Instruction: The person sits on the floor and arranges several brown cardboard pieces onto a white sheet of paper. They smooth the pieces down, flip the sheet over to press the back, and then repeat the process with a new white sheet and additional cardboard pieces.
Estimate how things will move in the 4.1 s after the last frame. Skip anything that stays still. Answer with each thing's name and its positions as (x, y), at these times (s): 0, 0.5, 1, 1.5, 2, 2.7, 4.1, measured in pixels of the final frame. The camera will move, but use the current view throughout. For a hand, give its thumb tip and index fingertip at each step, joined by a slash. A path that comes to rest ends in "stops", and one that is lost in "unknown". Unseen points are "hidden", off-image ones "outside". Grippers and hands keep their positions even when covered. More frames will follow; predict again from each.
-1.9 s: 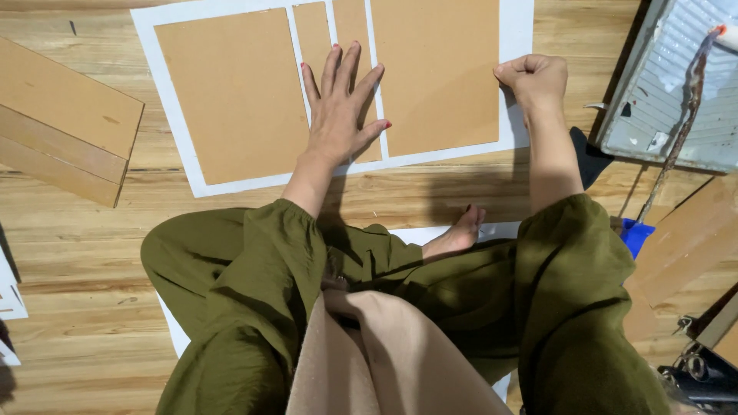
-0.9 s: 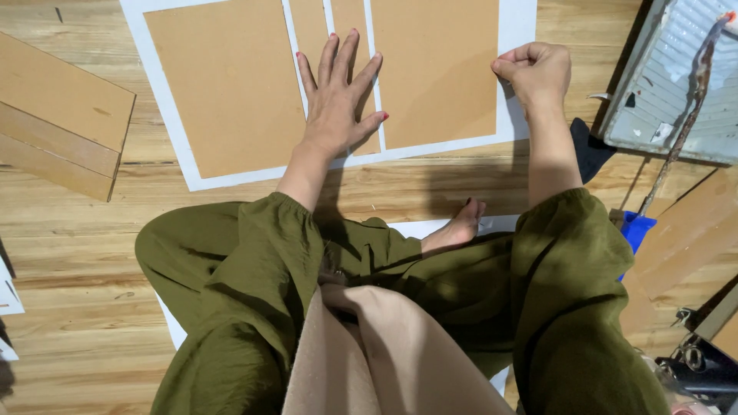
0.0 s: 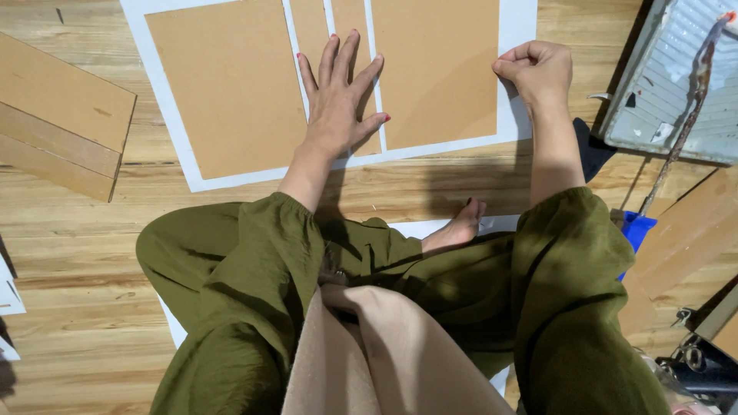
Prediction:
large brown cardboard panel: (437, 65) (437, 66) (436, 68) (438, 67) (419, 59) stops
left hand: (386, 120)/(381, 57) (386, 121)/(381, 59) (387, 123)/(382, 60) (422, 172)/(420, 137) (413, 181)/(401, 141) (426, 186)/(423, 144) (429, 188)/(426, 146)
right hand: (498, 66)/(503, 63) (498, 68)/(504, 64) (498, 67)/(504, 64) (490, 99)/(510, 53) (464, 146)/(484, 75) (471, 137)/(478, 81) (474, 139)/(484, 82)

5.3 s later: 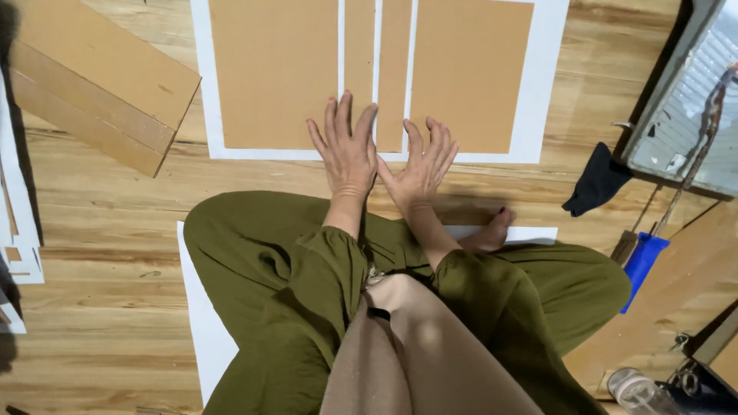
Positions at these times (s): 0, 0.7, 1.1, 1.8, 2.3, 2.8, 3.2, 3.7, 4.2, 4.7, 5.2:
left hand: (370, 130)/(375, 109) (376, 130)/(379, 109) (373, 129)/(375, 106) (343, 125)/(349, 99) (341, 126)/(344, 94) (371, 60)/(365, 17) (374, 56)/(367, 11) (377, 85)/(367, 45) (373, 94)/(366, 53) (380, 125)/(380, 84) (383, 151)/(383, 101)
right hand: (373, 156)/(405, 123) (378, 153)/(405, 125) (377, 153)/(406, 123) (391, 153)/(404, 123) (399, 145)/(421, 116) (379, 60)/(390, 13) (381, 56)/(393, 12) (387, 92)/(399, 53) (383, 100)/(392, 61) (422, 102)/(432, 65) (403, 159)/(410, 129)

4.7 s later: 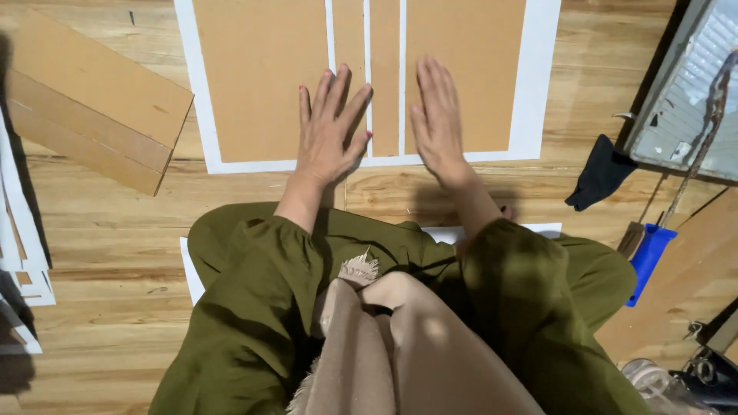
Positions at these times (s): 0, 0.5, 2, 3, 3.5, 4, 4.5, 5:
white paper sheet with black reverse and glued cardboard: (371, 73) (371, 73) (380, 62) (387, 49) (398, 79) (415, 233) (444, 164) (414, 86)
large brown cardboard panel: (461, 71) (461, 71) (473, 61) (484, 40) (498, 67) (532, 208) hidden hidden
left hand: (373, 127)/(370, 85) (378, 152)/(375, 102) (238, 101)/(200, 83) (226, 139)/(208, 131) (199, 135)/(169, 96) (159, 226)/(176, 212) (97, 92)/(119, 85) (395, 111)/(386, 65)
right hand: (414, 101)/(422, 62) (398, 160)/(404, 129) (503, 119)/(537, 87) (564, 115)/(572, 109) (588, 130)/(574, 125) (660, 262)/(665, 242) outside (483, 87)/(520, 50)

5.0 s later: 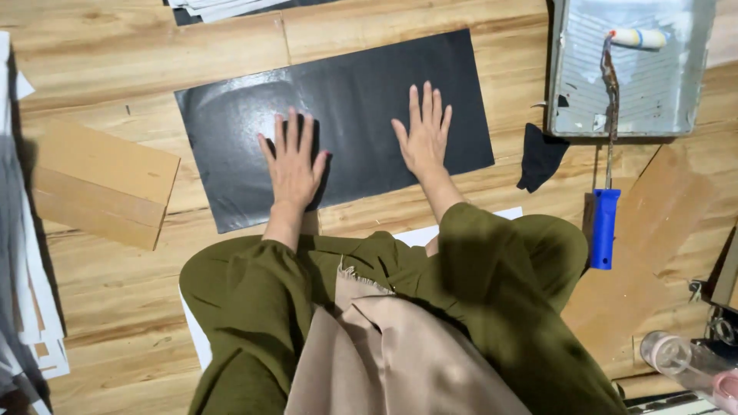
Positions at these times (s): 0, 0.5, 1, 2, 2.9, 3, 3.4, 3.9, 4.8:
small black cloth: (541, 157) (547, 156) (511, 137) (374, 169) (396, 144) (294, 165) (142, 131) (160, 127) (225, 129)
left hand: (326, 150)/(311, 117) (333, 161)/(319, 127) (265, 207)/(238, 157) (247, 221)/(230, 165) (220, 203)/(209, 172) (221, 202)/(208, 172) (219, 207)/(201, 171) (222, 207)/(204, 171) (226, 201)/(216, 171)
right hand: (394, 121)/(413, 89) (530, 141)/(534, 140) (518, 145)/(522, 132) (398, 164)/(416, 133) (422, 136)/(432, 115) (321, 176)/(321, 144) (218, 134)/(200, 96) (224, 147)/(213, 109) (232, 161)/(227, 120)

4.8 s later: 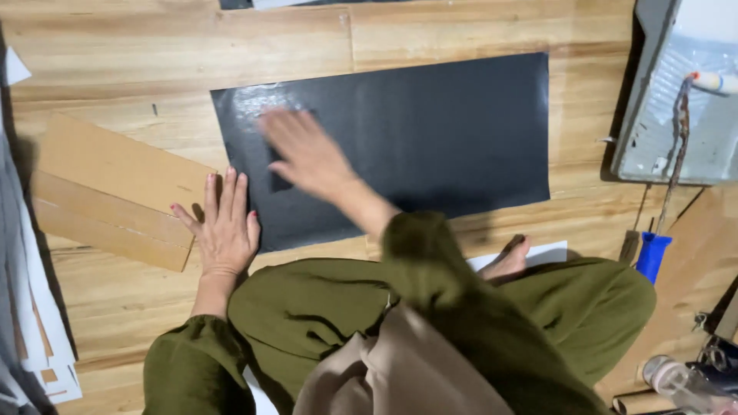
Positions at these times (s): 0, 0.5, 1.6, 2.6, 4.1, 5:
small black cloth: (286, 150) (509, 82) (413, 183) (500, 158) (345, 118) (348, 103)
left hand: (253, 212)/(241, 175) (260, 211)/(238, 172) (383, 187)/(378, 146) (334, 231)/(294, 152) (337, 224)/(297, 156) (334, 219)/(298, 153)
right hand: (265, 169)/(261, 117) (503, 74)/(530, 38) (398, 183)/(425, 150) (500, 147)/(536, 132) (348, 101)/(343, 101) (343, 87)/(347, 81)

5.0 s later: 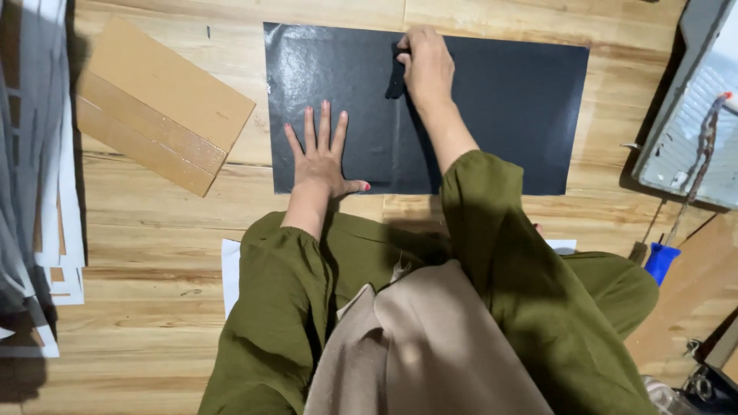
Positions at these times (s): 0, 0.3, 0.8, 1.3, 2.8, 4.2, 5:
small black cloth: (399, 74) (422, 187) (429, 78) (465, 125) (538, 187) (571, 67) (438, 164)
left hand: (366, 185)/(343, 114) (364, 182)/(342, 112) (367, 186)/(339, 115) (371, 186)/(343, 115) (370, 186)/(343, 112) (372, 183)/(337, 108) (365, 154)/(370, 129)
right hand: (397, 58)/(403, 51) (422, 174)/(425, 172) (437, 61)/(436, 53) (467, 124)/(465, 124) (534, 179)/(540, 173) (585, 57)/(588, 45) (441, 152)/(443, 147)

